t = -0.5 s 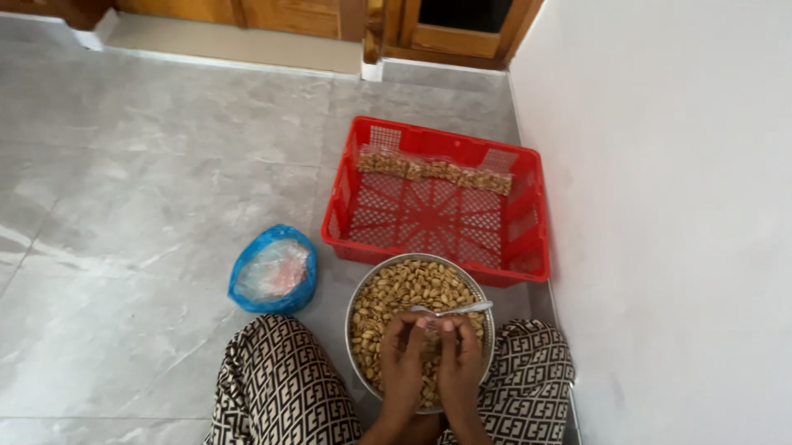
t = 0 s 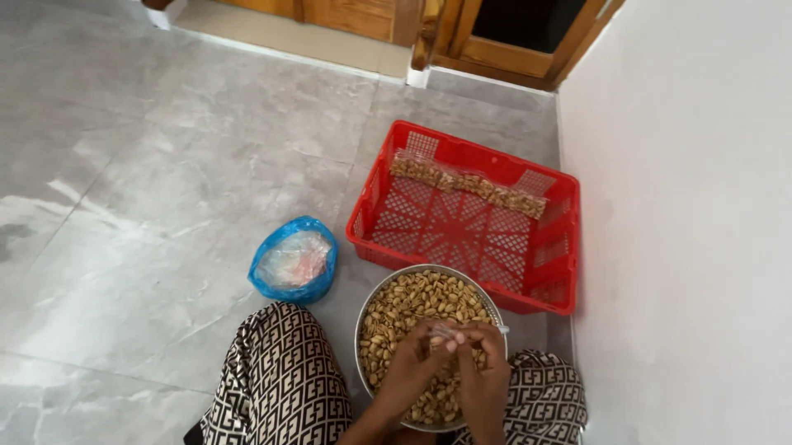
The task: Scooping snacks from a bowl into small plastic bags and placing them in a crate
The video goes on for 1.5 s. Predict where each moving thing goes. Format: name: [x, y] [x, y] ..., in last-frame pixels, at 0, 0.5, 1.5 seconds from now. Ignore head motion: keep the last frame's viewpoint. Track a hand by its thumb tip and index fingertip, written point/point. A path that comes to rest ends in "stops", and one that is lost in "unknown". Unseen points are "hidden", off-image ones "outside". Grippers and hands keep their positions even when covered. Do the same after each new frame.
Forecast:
left hand: [454, 340]/[455, 329] [470, 355]/[478, 345] [448, 343]/[452, 317]
right hand: [462, 334]/[459, 337] [477, 332]/[473, 345] [483, 333]/[475, 312]

